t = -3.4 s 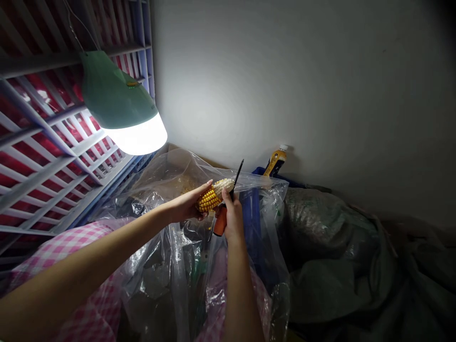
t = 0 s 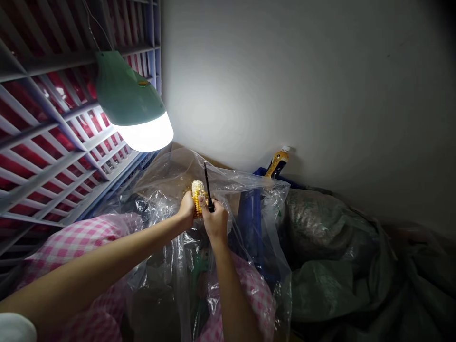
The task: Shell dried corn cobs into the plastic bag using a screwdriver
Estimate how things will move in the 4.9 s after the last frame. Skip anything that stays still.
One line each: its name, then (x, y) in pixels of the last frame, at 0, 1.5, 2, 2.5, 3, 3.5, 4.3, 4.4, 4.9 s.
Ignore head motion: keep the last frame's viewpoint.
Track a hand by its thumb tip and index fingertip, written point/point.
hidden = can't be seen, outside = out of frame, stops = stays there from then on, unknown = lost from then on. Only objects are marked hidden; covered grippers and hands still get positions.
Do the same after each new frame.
dried corn cob: (197, 198) (201, 197) (206, 200) (209, 205) (186, 199) (181, 205) (185, 206) (185, 207) (182, 200)
orange-handled screwdriver: (210, 203) (220, 201) (222, 202) (222, 204) (214, 213) (201, 217) (195, 206) (195, 207) (200, 204)
left hand: (196, 194)/(201, 195) (197, 192)/(202, 194) (203, 193)/(208, 197) (206, 194)/(212, 201) (188, 192)/(192, 194) (181, 197)/(188, 200) (181, 190)/(189, 200) (181, 191)/(188, 200) (176, 184)/(192, 195)
right hand: (201, 198)/(203, 206) (216, 192)/(211, 195) (220, 192)/(213, 199) (215, 196)/(213, 203) (201, 209)/(200, 210) (198, 205)/(192, 214) (189, 201)/(188, 207) (190, 202)/(188, 208) (190, 195)/(192, 197)

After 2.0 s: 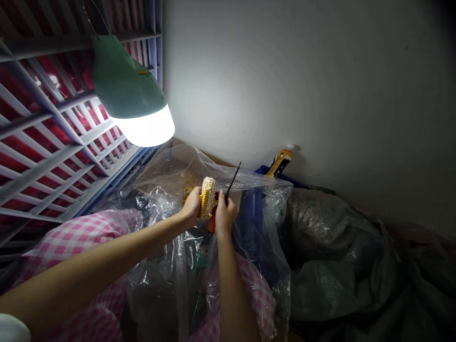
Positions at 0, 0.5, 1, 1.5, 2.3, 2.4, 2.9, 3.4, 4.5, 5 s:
dried corn cob: (207, 198) (210, 203) (187, 196) (181, 202) (185, 203) (186, 204) (183, 197) (183, 200) (173, 192) (174, 198)
orange-handled screwdriver: (224, 200) (224, 203) (216, 212) (202, 215) (196, 203) (196, 204) (201, 202) (198, 205) (193, 203) (192, 207)
left hand: (204, 190)/(209, 194) (208, 192)/(213, 198) (189, 189)/(193, 192) (182, 194)/(189, 198) (181, 187)/(190, 197) (181, 188)/(189, 198) (177, 181)/(193, 193) (176, 183)/(186, 192) (163, 182)/(177, 183) (162, 186)/(179, 188)
right hand: (222, 190)/(214, 196) (216, 194)/(214, 200) (203, 207)/(201, 208) (199, 203)/(193, 212) (190, 199)/(189, 204) (191, 199)/(188, 205) (191, 192)/(193, 195) (195, 197)/(187, 206) (184, 197)/(184, 193) (186, 198)/(179, 205)

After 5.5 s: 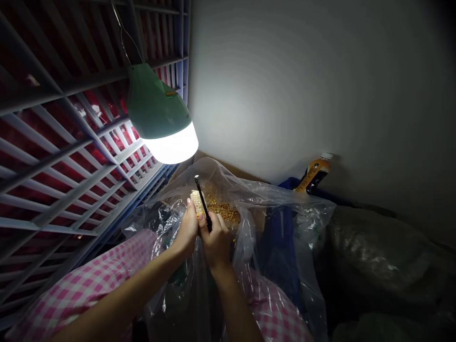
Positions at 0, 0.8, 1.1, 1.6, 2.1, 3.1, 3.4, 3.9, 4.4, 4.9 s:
dried corn cob: (197, 208) (203, 208) (204, 213) (194, 208) (197, 207) (193, 215) (194, 215) (194, 215) (196, 215) (197, 219)
orange-handled screwdriver: (209, 222) (216, 220) (226, 220) (208, 226) (223, 222) (216, 223) (218, 224) (217, 226) (220, 224) (217, 227)
right hand: (202, 216)/(203, 214) (207, 212)/(208, 216) (222, 208)/(212, 216) (193, 225)/(198, 213) (215, 211)/(207, 211) (202, 219)/(205, 221) (208, 216)/(206, 219) (204, 221)/(203, 220) (211, 218)/(208, 223) (204, 223)/(204, 234)

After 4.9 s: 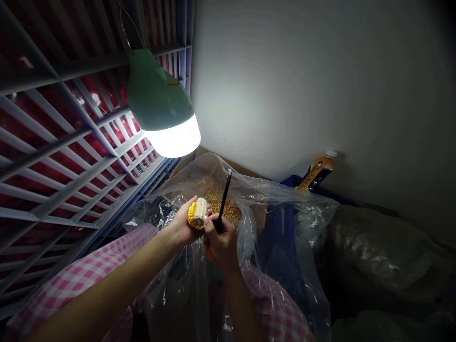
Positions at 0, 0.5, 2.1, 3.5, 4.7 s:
right hand: (205, 218)/(205, 229) (209, 216)/(206, 226) (213, 225)/(212, 231) (213, 217)/(205, 219) (207, 216)/(206, 217)

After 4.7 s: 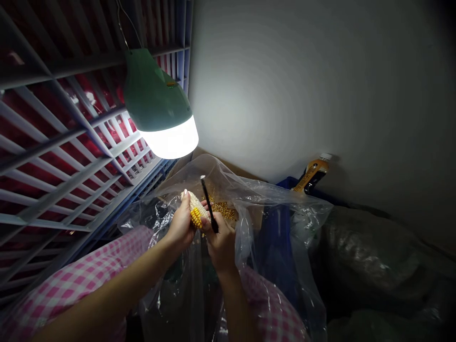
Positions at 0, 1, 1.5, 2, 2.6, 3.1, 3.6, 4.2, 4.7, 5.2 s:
dried corn cob: (195, 210) (195, 214) (198, 215) (201, 216) (199, 214) (194, 212) (199, 216) (200, 222) (200, 213) (207, 220)
orange-handled screwdriver: (214, 223) (212, 222) (214, 226) (221, 223) (215, 221) (219, 229) (218, 227) (214, 228) (224, 222) (223, 223)
left hand: (189, 192)/(203, 195) (208, 196)/(203, 199) (211, 201)/(206, 201) (208, 194)/(206, 199) (210, 198)/(207, 201) (199, 192)/(200, 199) (205, 199)/(206, 208) (207, 202)/(203, 209) (200, 193)/(206, 202) (211, 199)/(210, 204)
right hand: (204, 218)/(203, 219) (206, 215)/(199, 221) (210, 218)/(202, 223) (227, 205)/(212, 214) (208, 211)/(205, 216) (221, 210)/(204, 216) (207, 220)/(208, 222) (211, 218)/(200, 224) (229, 204)/(211, 216) (220, 206)/(206, 219)

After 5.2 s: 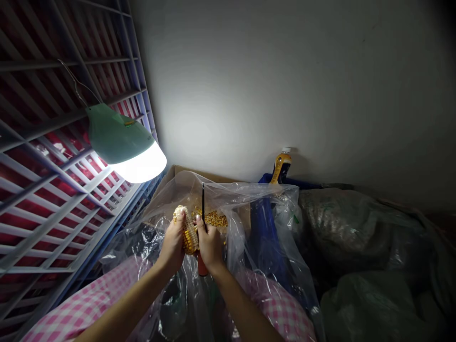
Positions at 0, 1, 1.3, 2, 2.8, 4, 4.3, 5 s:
dried corn cob: (187, 231) (180, 232) (177, 227) (173, 227) (176, 234) (182, 234) (181, 235) (180, 238)
orange-handled screwdriver: (204, 230) (201, 235) (211, 231) (195, 237) (193, 239) (201, 234) (196, 234) (194, 239)
left hand: (186, 210)/(188, 216) (182, 209)/(181, 214) (174, 204)/(176, 209) (170, 204)/(172, 211) (180, 209)/(181, 214) (178, 208)/(181, 212) unknown
right hand: (197, 215)/(189, 231) (196, 220)/(186, 232) (210, 210)/(197, 217) (184, 230)/(181, 238) (182, 231)/(181, 242) (194, 220)/(187, 234) (180, 231)/(186, 227) (186, 231)/(182, 242)

